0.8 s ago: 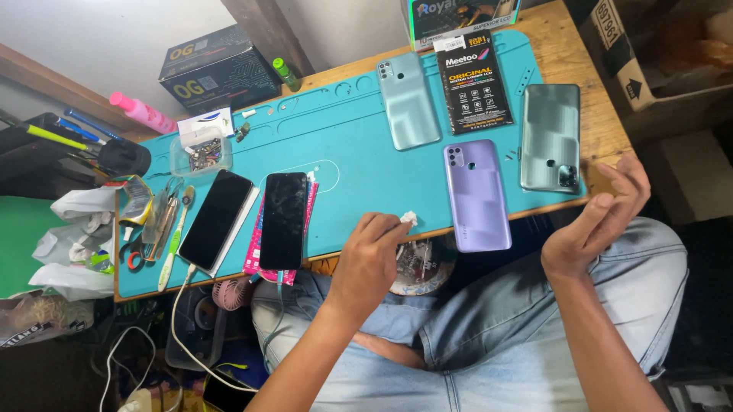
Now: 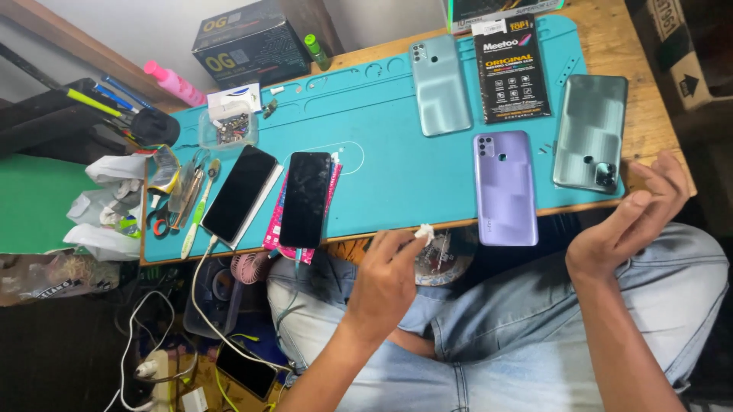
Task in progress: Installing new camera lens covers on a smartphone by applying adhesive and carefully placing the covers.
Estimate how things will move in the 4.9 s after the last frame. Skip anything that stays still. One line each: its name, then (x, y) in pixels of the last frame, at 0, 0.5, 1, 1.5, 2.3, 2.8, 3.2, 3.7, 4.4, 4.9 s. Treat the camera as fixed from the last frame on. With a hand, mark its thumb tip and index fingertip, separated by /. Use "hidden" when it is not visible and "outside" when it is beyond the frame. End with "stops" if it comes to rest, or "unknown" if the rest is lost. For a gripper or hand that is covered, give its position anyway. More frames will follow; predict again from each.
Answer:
small crumpled white tissue: (425, 233) (359, 212) (380, 132) (450, 156) (353, 89) (395, 95) (415, 153) (437, 164) (447, 193) (362, 126)
left hand: (409, 247)/(426, 236) (353, 231)/(365, 216) (378, 147)/(383, 130) (431, 174)/(451, 161) (349, 111)/(360, 97) (385, 109)/(399, 97) (398, 158)/(420, 158) (422, 178)/(440, 170) (433, 210)/(452, 201) (343, 155)/(368, 128)
right hand: (644, 196)/(629, 168) (641, 197)/(627, 171) (639, 196)/(624, 170) (647, 191)/(627, 167) (643, 195)/(622, 169) (636, 192)/(616, 170) (636, 192)/(618, 170) (639, 192)/(616, 169) stops

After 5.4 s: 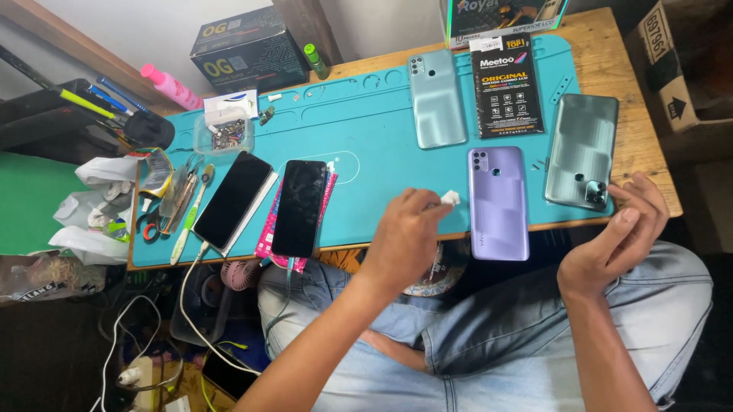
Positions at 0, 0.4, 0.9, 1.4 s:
small crumpled white tissue: (450, 198) (468, 256) (410, 235) (357, 92)
left hand: (422, 221)/(450, 203) (450, 271)/(473, 269) (403, 240)/(405, 226) (378, 122)/(370, 100)

